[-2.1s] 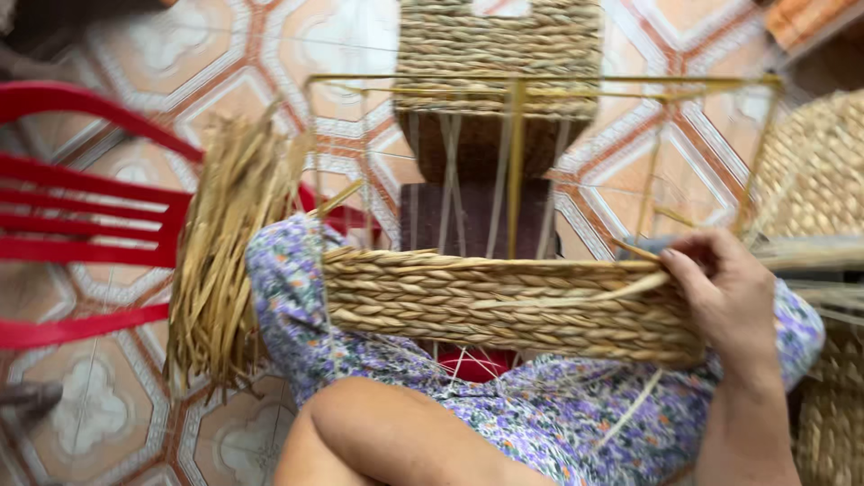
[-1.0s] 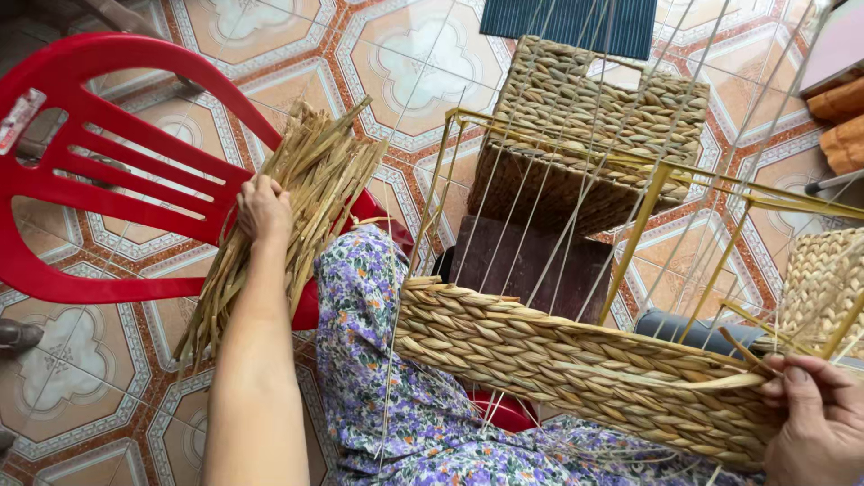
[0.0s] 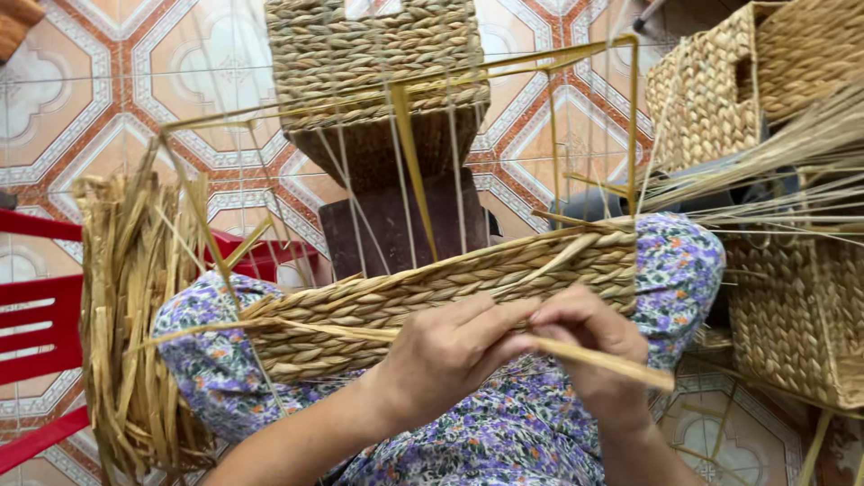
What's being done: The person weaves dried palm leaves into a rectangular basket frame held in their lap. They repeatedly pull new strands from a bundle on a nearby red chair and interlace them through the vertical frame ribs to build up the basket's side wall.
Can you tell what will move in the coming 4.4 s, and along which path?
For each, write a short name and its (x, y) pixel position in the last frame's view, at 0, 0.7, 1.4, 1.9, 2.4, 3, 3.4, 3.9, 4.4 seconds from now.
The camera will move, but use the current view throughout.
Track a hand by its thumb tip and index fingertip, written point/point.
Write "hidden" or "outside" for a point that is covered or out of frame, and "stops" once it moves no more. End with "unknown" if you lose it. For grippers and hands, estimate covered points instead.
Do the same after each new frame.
long dried palm leaf strand: (398, 335) (373, 316) (357, 326) (359, 324) (359, 332) (355, 323) (361, 318) (361, 349) (368, 242)
left hand: (530, 345)/(530, 307) (558, 275)/(546, 259) (570, 231)/(571, 219) (575, 250)/(566, 237) (547, 288)/(566, 228) (545, 251)/(532, 245) (554, 201)/(553, 218) (544, 275)/(538, 237) (519, 248)/(510, 227)
right hand: (548, 318)/(545, 311) (591, 285)/(585, 264) (596, 231)/(595, 224) (600, 261)/(601, 252) (580, 213)/(578, 211) (560, 234)/(561, 224) (572, 225)/(564, 217) (558, 226)/(558, 218) (535, 243)/(528, 227)

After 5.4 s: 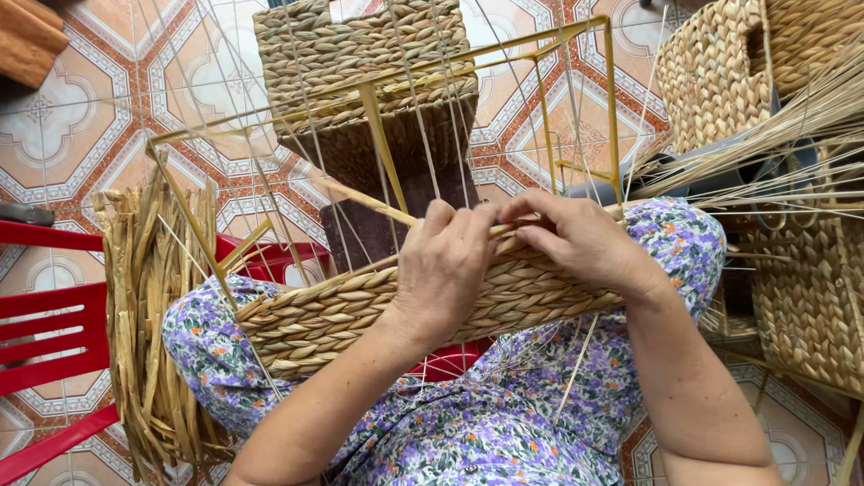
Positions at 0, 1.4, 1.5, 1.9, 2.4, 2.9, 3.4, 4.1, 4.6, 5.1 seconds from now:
partly woven rectangular basket frame: (421, 263) (430, 261) (431, 259) (441, 262) (467, 262) (478, 246) (474, 247) (429, 275) (412, 272) (432, 275)
long dried palm leaf strand: (371, 205) (328, 239) (328, 241) (463, 274) (385, 358) (385, 358) (385, 358) (385, 358) (448, 285) (500, 263)
dried palm leaf strand: hidden hidden hidden hidden hidden hidden hidden (151, 329) (274, 321) (318, 314)
left hand: (491, 238)/(494, 206) (505, 242)/(509, 218) (480, 250)/(474, 229) (459, 299)/(437, 276) (267, 448)/(273, 415) (152, 314)/(128, 314) (119, 315)/(116, 311) (170, 310)/(204, 295) (420, 370)/(411, 297) (477, 296)/(480, 267)
right hand: (522, 227)/(510, 216) (510, 228)/(501, 215) (512, 235)/(502, 219) (523, 218)/(520, 204) (658, 194)/(653, 177) (649, 201)/(635, 179) (640, 189)/(630, 167) (623, 201)/(636, 177) (469, 290)/(464, 277) (520, 237)/(520, 203)

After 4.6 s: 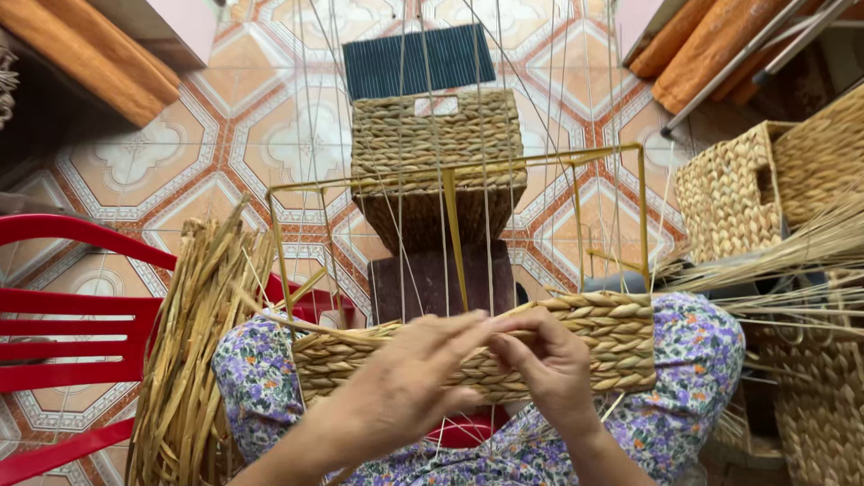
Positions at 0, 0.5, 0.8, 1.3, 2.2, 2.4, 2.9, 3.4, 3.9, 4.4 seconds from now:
long dried palm leaf strand: (493, 331) (537, 319) (538, 317) (534, 338) (530, 321) (500, 329) (451, 294) (402, 170) (485, 355) (390, 370)
dried palm leaf strand: (344, 337) (373, 341) (368, 348) (375, 363) (374, 369) (335, 388) (351, 391) (373, 392) (467, 336) (351, 321)
left hand: (475, 394)/(481, 326) (519, 342)/(524, 317) (538, 321)/(537, 304) (540, 315)/(538, 308) (500, 329)/(505, 312) (502, 322)/(501, 300) (539, 278)/(532, 277) (471, 255)/(496, 254) (477, 306)/(472, 289) (495, 330)/(502, 311)
right hand: (507, 340)/(503, 327) (555, 299)/(558, 270) (548, 287)/(557, 268) (573, 320)/(576, 315) (561, 297)/(555, 281) (528, 306)/(524, 292) (547, 291)/(542, 287) (528, 295)/(517, 289) (524, 298)/(521, 289) (538, 296)/(532, 280)

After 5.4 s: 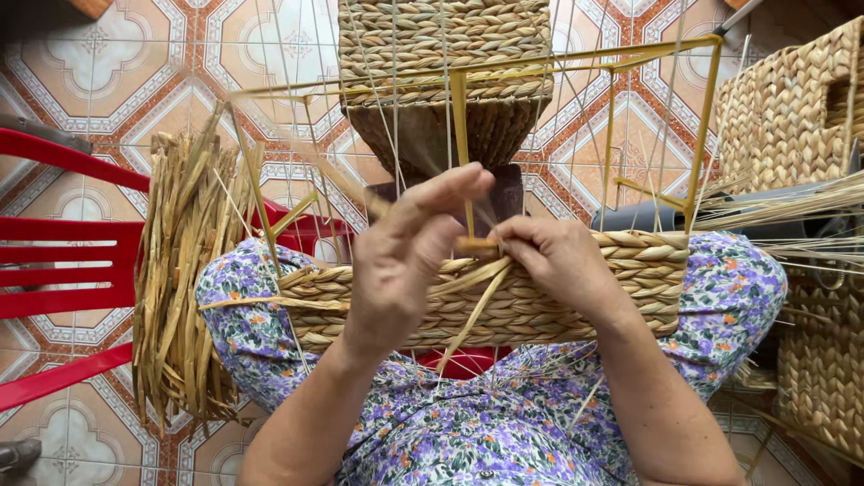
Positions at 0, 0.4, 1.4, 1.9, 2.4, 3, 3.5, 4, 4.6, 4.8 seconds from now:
long dried palm leaf strand: (473, 313) (374, 310) (356, 195) (505, 74) (350, 235) (273, 224) (375, 168) (307, 309) (341, 202) (309, 208)
dried palm leaf strand: (337, 305) (340, 305) (326, 340) (330, 334) (384, 332) (298, 251) (321, 321) (292, 313) (283, 329) (271, 347)
left hand: (459, 238)/(473, 200) (497, 299)/(491, 253) (479, 300)/(462, 274) (458, 218)/(457, 189) (321, 263)/(271, 231) (436, 273)/(424, 262) (448, 229)/(463, 238) (419, 283)/(427, 261) (423, 311)/(413, 279) (412, 275)/(408, 267)
right hand: (507, 244)/(500, 236) (512, 230)/(508, 218) (496, 246)/(496, 230) (485, 246)/(482, 242) (509, 243)/(495, 227) (459, 263)/(458, 248) (472, 245)/(474, 236) (487, 249)/(474, 231) (450, 261)/(441, 250) (443, 275)/(430, 253)

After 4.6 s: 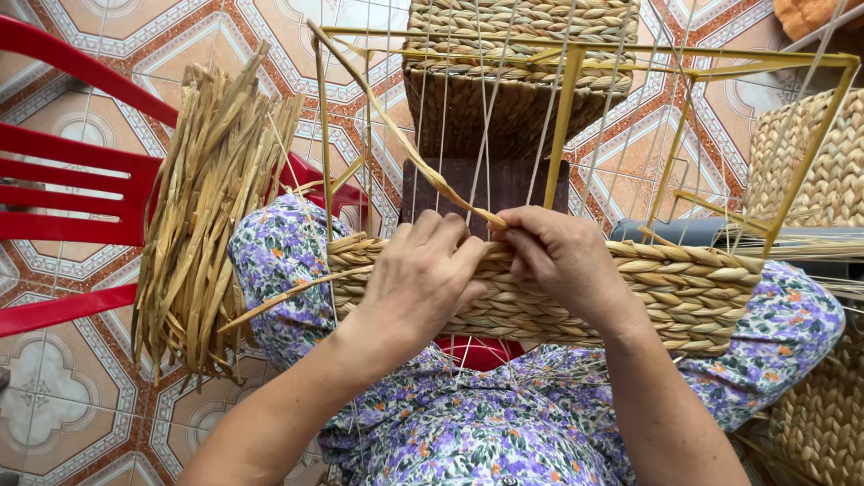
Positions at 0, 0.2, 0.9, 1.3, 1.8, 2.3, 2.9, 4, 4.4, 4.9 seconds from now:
partly woven rectangular basket frame: (543, 246) (540, 247) (543, 249) (546, 245) (522, 245) (536, 239) (539, 238) (533, 240) (547, 243) (547, 244)
long dried palm leaf strand: (412, 155) (379, 156) (447, 207) (417, 145) (349, 229) stops
dried palm leaf strand: (331, 278) (318, 294) (326, 348) (464, 271) (388, 317) (410, 312) (412, 307) (442, 270) (455, 256) (465, 261)
thin dried palm leaf strand: hidden hidden hidden hidden hidden hidden (169, 178) (404, 295) (418, 290) (422, 285)
left hand: (479, 281)/(476, 246) (472, 243)/(471, 234) (513, 257)/(511, 242) (455, 251)/(455, 245) (197, 216)/(188, 204) (206, 195)/(194, 193) (173, 149)/(169, 149) (383, 290)/(392, 266) (426, 268)/(433, 252) (459, 281)/(465, 224)
right hand: (507, 236)/(498, 224) (501, 248)/(491, 225) (488, 245)/(483, 236) (496, 236)/(494, 226) (552, 232)/(547, 207) (555, 243)/(547, 228) (553, 237)/(542, 221) (507, 267)/(502, 223) (549, 260)/(549, 207) (525, 265)/(524, 248)

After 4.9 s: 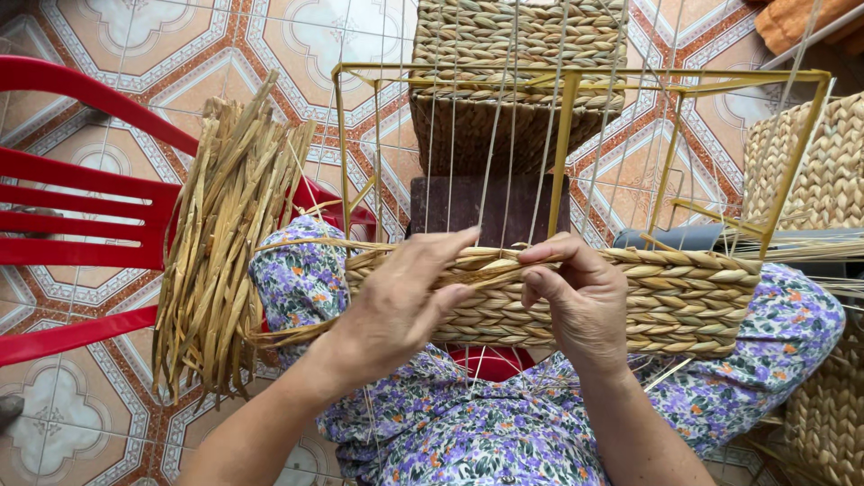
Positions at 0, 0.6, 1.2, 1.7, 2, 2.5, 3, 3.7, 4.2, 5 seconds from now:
dried palm leaf strand: (473, 270) (345, 308) (346, 301) (350, 303) (298, 322) (299, 324) (426, 275) (288, 241) (367, 153) (309, 247)
thin dried palm leaf strand: (432, 294) (352, 314) (347, 317) (351, 316) (292, 332) (293, 334) (415, 293) (282, 254) (363, 173) (317, 253)
left hand: (469, 288)/(473, 233) (486, 262)/(489, 245) (495, 265)/(490, 246) (480, 298)/(486, 242) (443, 269)/(460, 251) (478, 228)/(482, 225) (425, 249)/(420, 243) (440, 280)/(420, 252) (430, 174)/(446, 190) (404, 276)/(426, 242)
right hand: (530, 273)/(528, 257) (520, 245)/(517, 224) (529, 279)/(531, 270) (507, 226)/(510, 228) (508, 250)/(505, 234) (496, 239)/(491, 229) (477, 244)/(472, 231) (453, 244)/(455, 231) (473, 228)/(467, 224) (465, 205)/(469, 204)

